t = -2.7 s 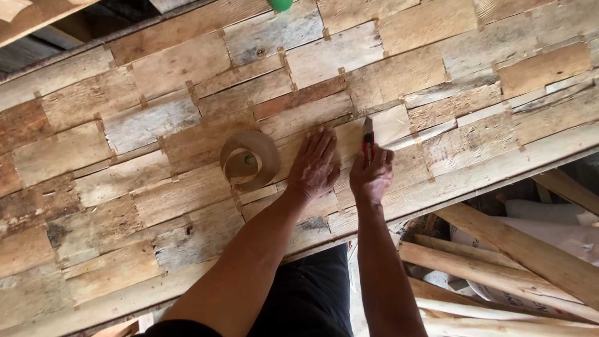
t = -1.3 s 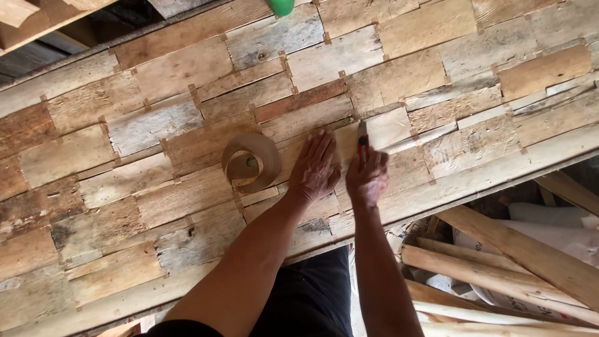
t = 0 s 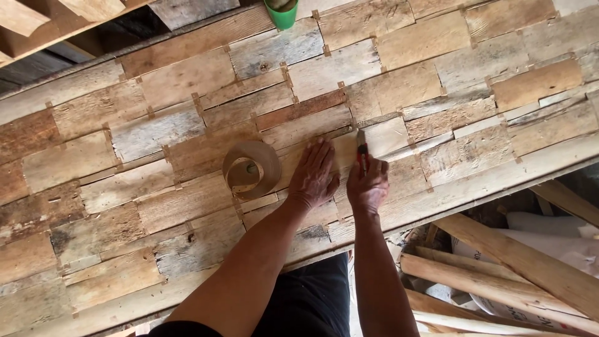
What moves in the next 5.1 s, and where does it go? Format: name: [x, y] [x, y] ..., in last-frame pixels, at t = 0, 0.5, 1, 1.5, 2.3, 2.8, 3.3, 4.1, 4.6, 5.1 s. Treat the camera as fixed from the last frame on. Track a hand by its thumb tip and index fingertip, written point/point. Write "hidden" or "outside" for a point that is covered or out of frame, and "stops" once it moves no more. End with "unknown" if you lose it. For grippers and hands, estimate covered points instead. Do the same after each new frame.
red utility knife: [362, 150] [358, 153] [356, 156] [356, 152] [357, 152] [354, 157] [349, 161] [343, 166] [342, 160] [338, 163]
left hand: [339, 175]/[331, 142] [337, 173]/[327, 141] [330, 167]/[323, 138] [330, 169]/[324, 141] [328, 170]/[323, 143] [325, 168]/[319, 143] [327, 170]/[320, 144] [323, 167]/[317, 144] stops
right hand: [359, 161]/[368, 160] [356, 164]/[365, 164] [351, 169]/[363, 163] [354, 164]/[362, 161] [353, 162]/[362, 158] [350, 169]/[362, 165] [344, 173]/[355, 165] [339, 176]/[350, 170] [338, 170]/[349, 165] [338, 170]/[346, 170]

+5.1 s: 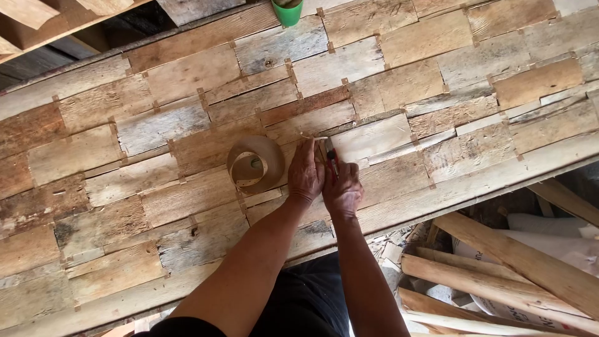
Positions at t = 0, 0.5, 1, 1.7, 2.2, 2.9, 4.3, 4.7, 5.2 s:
red utility knife: [331, 157] [344, 164] [368, 193] [391, 242] [399, 246] [405, 248] [437, 261] [443, 269] [445, 271]
thin wood sliver: [316, 138] [312, 138] [321, 131] [347, 124] [360, 124] hidden hidden hidden hidden
left hand: [316, 161]/[311, 138] [314, 158]/[309, 135] [323, 134]/[320, 123] [350, 128]/[344, 115] [358, 120]/[356, 120] [373, 166]/[355, 132] [405, 170]/[393, 126] [408, 263]/[445, 238] [400, 158]/[374, 118]
right hand: [331, 164]/[339, 165] [343, 176]/[353, 173] [364, 204]/[371, 202] [383, 253]/[395, 249] [392, 256]/[402, 254] [399, 258]/[409, 253] [429, 267]/[437, 265] [434, 274]/[441, 276] [437, 274]/[444, 276]

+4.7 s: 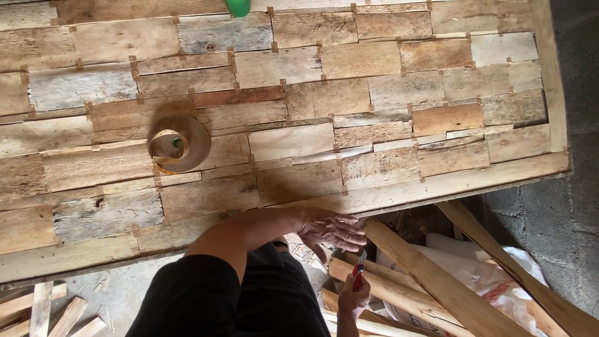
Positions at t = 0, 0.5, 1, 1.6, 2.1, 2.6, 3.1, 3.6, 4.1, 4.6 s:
red utility knife: [359, 270] [362, 272] [380, 265] [383, 225] [294, 197] [220, 198] [184, 191] [182, 187] stops
roll of brown paper tape: [179, 143] [179, 143] [179, 143] [179, 143] [191, 156] [204, 151] [195, 150] [196, 150] [200, 147] [202, 145]
left hand: [327, 260]/[362, 240] [333, 161]/[316, 120] [304, 170]/[283, 136] [301, 224]/[293, 190] [183, 183]/[174, 176] [180, 169]/[183, 169] [173, 191]/[167, 165] [171, 192]/[167, 167] [172, 190]/[170, 170] [171, 191]/[172, 171]
right hand: [351, 274]/[357, 276] [354, 274]/[360, 276] [372, 270]/[376, 271] [372, 235]/[387, 232] [291, 211]/[300, 200] [225, 207]/[224, 195] [193, 196]/[190, 185] [192, 192]/[187, 181] stops

